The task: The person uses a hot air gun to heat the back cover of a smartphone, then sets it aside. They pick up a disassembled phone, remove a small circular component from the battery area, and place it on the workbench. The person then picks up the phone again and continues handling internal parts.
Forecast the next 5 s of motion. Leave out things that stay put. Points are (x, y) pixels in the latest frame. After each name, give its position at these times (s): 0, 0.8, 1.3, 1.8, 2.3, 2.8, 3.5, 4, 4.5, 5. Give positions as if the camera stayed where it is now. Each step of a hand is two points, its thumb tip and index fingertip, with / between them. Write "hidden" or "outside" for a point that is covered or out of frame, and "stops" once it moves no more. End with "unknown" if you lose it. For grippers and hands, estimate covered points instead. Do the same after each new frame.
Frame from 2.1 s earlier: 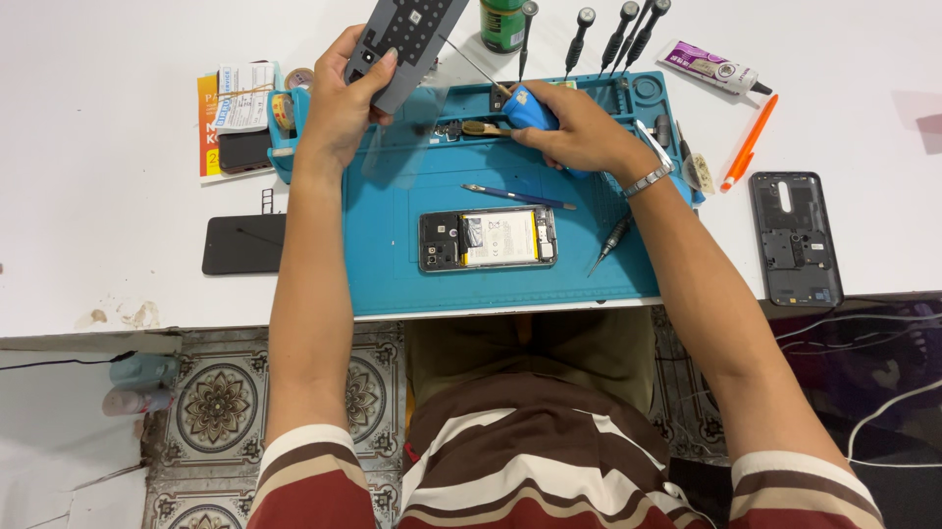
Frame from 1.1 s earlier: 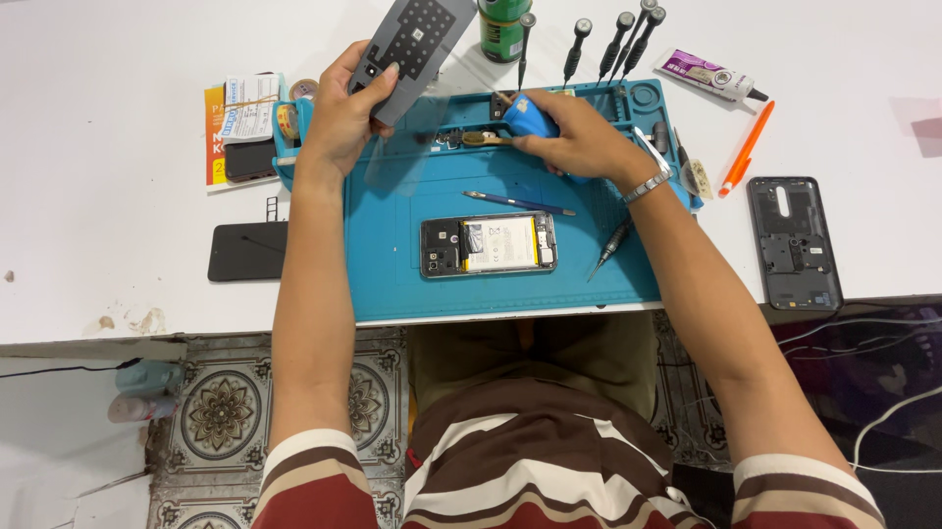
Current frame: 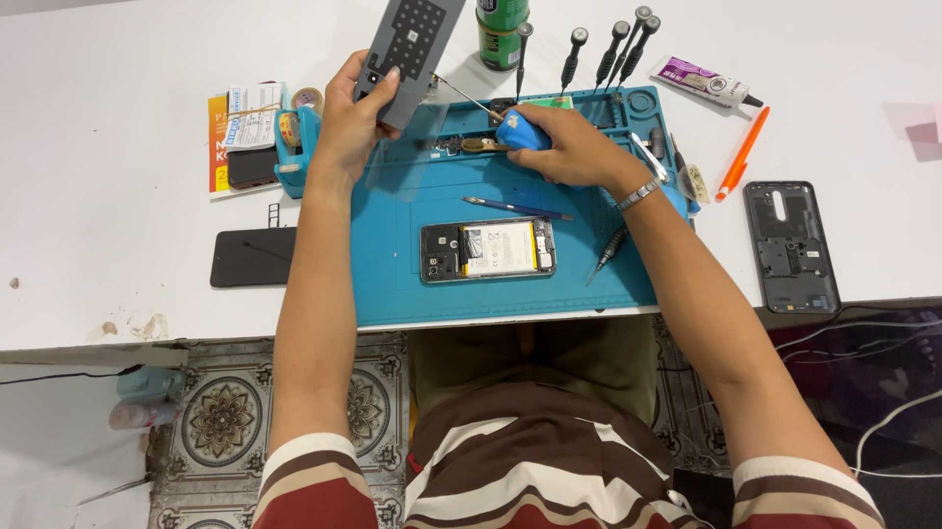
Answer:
black phone back cover with grey inside: (408, 53) (374, 40) (379, 43) (382, 42) (381, 42) (381, 43) (383, 41) (359, 42) (383, 47) (447, 106)
left hand: (400, 63)/(402, 55) (374, 44)/(390, 42) (379, 49)/(397, 48) (380, 49)/(398, 48) (379, 49)/(397, 50) (380, 50)/(398, 48) (381, 46)/(400, 43) (362, 31)/(380, 37) (388, 41)/(385, 41) (433, 121)/(431, 105)

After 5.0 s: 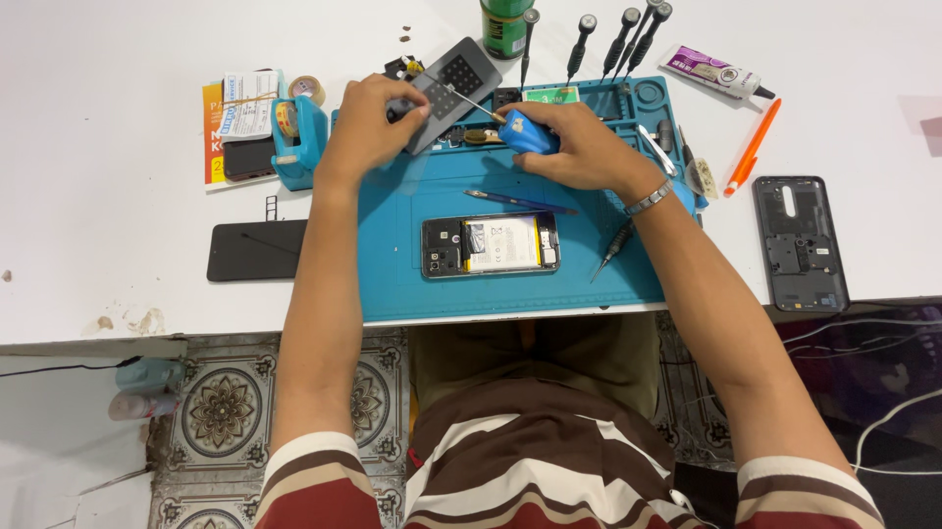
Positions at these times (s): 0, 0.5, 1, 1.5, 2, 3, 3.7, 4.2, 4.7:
blue rotary tool with metal rod: (527, 134) (526, 137) (526, 137) (527, 139) (527, 139) (701, 44) (710, 60) (717, 52) (729, 48)
left hand: (431, 109)/(430, 93) (453, 90)/(455, 84) (447, 79)/(447, 77) (437, 73)/(439, 70) (433, 70)/(436, 70) (451, 81)/(454, 82) (459, 95)/(458, 93) (453, 85)/(450, 86) (460, 131)/(408, 71)
right hand: (520, 165)/(497, 115) (520, 167)/(497, 118) (519, 169)/(496, 118) (520, 168)/(496, 119) (521, 169)/(497, 118) outside/(719, 0) (680, 25)/(732, 15) (684, 12)/outside (618, 39)/(669, 1)

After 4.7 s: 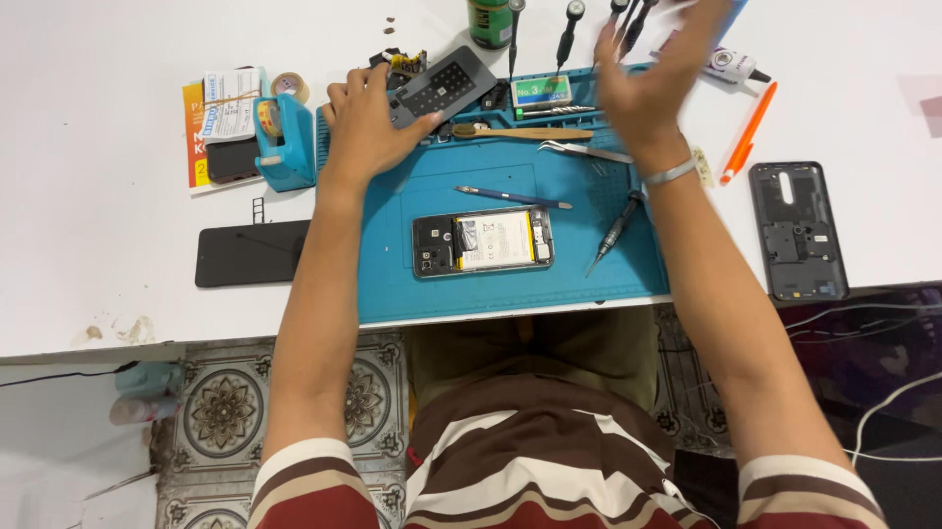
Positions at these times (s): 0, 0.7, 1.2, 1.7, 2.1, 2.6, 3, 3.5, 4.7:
black phone back cover with grey inside: (437, 90) (432, 78) (454, 66) (472, 78) (492, 85) (494, 108) stops
clear plastic sheet: (388, 154) (388, 154) (388, 154) (388, 154) (398, 124) (376, 118) (461, 193) (485, 237) (479, 244)
left hand: (445, 120)/(389, 59) (426, 92)/(403, 67) (426, 83)/(426, 75) (422, 120)/(362, 23) (422, 149)/(362, 102) (361, 112)/(351, 110) (451, 214)/(419, 230) (463, 283)/(404, 192) (329, 279)/(265, 225)
right hand: (603, 17)/outside (488, 138)/(495, 116) (506, 104)/(496, 108) (525, 81)/(513, 95) (524, 96)/(541, 110) (519, 104)/(553, 120) (503, 280)/(474, 152) (524, 294)/(531, 204) (510, 283)/(527, 208)

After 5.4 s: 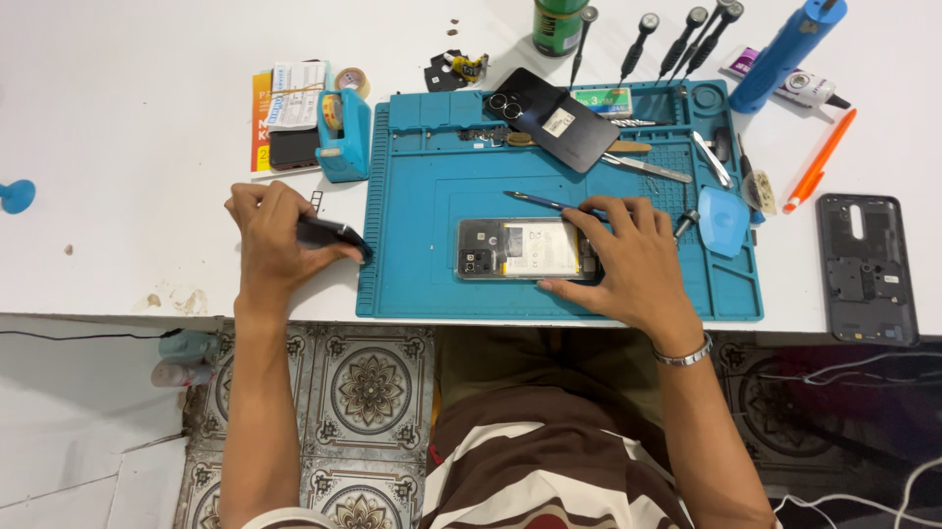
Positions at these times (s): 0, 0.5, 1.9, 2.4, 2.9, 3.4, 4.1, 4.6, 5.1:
clear plastic sheet: (523, 248) (518, 236) (411, 242) stops
opened phone with silver rim: (527, 250) (525, 239) (416, 253) stops
opened black phone with white battery: (312, 232) (417, 267) (493, 285) (527, 257) (534, 249) (544, 250) (540, 245) stops
dark precision screwdriver: (686, 223) (686, 223) (686, 223) (678, 234) (673, 241) (677, 197) (607, 247) (634, 250) (643, 248)
thin dark blue craft knife: (548, 203) (548, 203) (548, 200) (636, 191) (617, 213) stops
left hand: (367, 257)/(309, 222) (417, 295)/(424, 284) (475, 321)/(484, 318) (490, 278)/(516, 266) (567, 287)/(551, 238) (571, 283)/(523, 197) (573, 319)/(553, 241) (572, 317)/(550, 244) (571, 291)/(565, 238)
right hand: (545, 288)/(571, 216) (536, 280)/(580, 214) (538, 253)/(534, 215) (643, 210)/(652, 209) (663, 224)/(681, 251) (678, 204)/(693, 192) (593, 271)/(621, 247) (578, 274)/(608, 248) (586, 268)/(598, 248)

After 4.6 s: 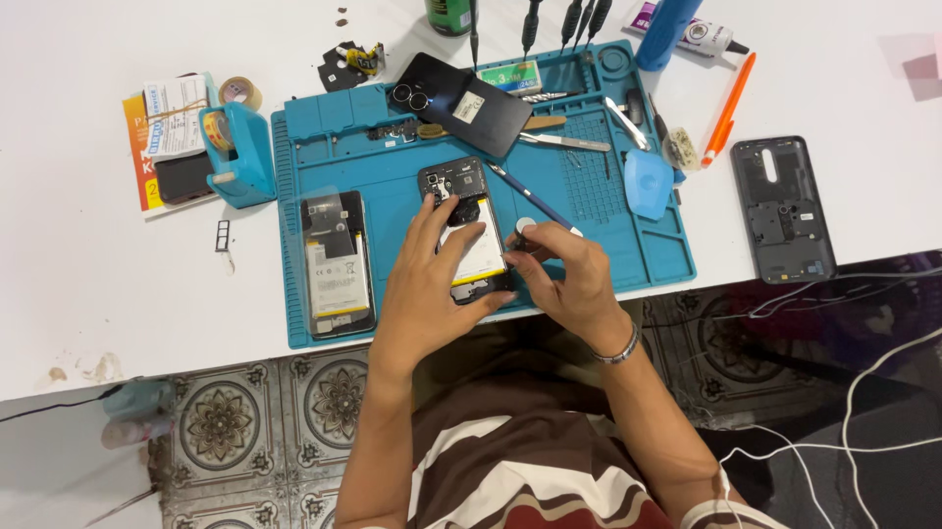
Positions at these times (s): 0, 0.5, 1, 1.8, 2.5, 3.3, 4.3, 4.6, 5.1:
dark precision screwdriver: (521, 240) (514, 242) (491, 265) (511, 274) (533, 237) (557, 222) (540, 248) (538, 245) (543, 239)
left hand: (513, 300)/(478, 229) (504, 275)/(488, 222) (510, 278)/(487, 266) (436, 269)/(469, 281) (473, 253)/(469, 269) (511, 270)/(499, 261) (428, 259)/(419, 246) (410, 256)/(399, 235) (488, 294)/(432, 253)
right hand: (510, 256)/(533, 225) (515, 249)/(520, 228) (491, 275)/(500, 266) (493, 295)/(510, 262) (520, 238)/(536, 205) (553, 219)/(568, 188) (525, 253)/(549, 214) (521, 255)/(545, 212) (525, 249)/(551, 206)

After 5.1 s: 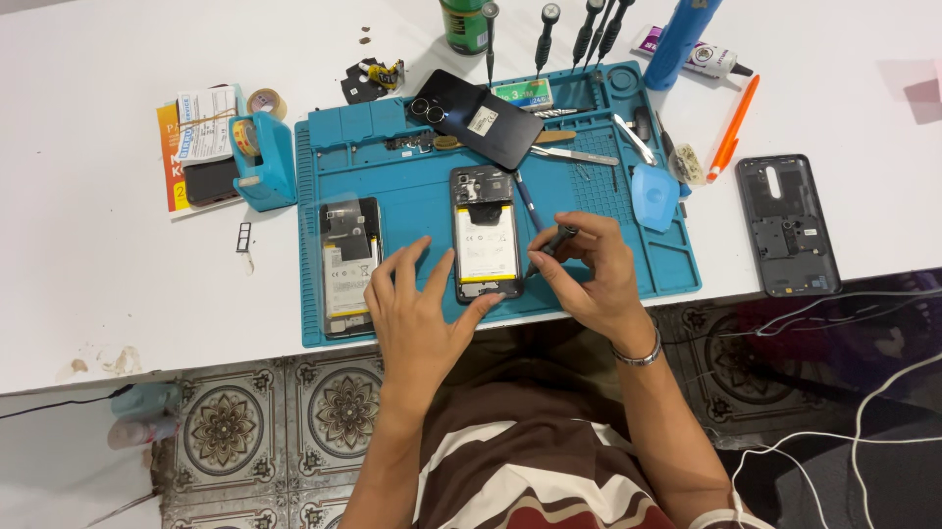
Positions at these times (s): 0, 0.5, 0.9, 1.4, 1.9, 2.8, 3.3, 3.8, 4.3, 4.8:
dark precision screwdriver: (552, 247) (554, 248) (553, 252) (544, 268) (535, 274) (528, 279) (527, 287) (528, 284) (544, 275) (543, 275)
left hand: (497, 300)/(445, 259) (500, 302)/(453, 279) (502, 307)/(458, 292) (486, 306)/(444, 273) (496, 315)/(461, 292) (486, 281)/(490, 303) (471, 272)/(487, 287) (457, 285)/(462, 309) (469, 302)/(461, 295) (480, 297)/(468, 288)
right hand: (535, 257)/(560, 216) (539, 258)/(564, 217) (535, 263)/(557, 223) (518, 269)/(537, 241) (520, 284)/(526, 255) (532, 273)/(530, 256) (517, 300)/(520, 277) (527, 288)/(534, 269) (553, 263)/(562, 246) (549, 262)/(558, 244)

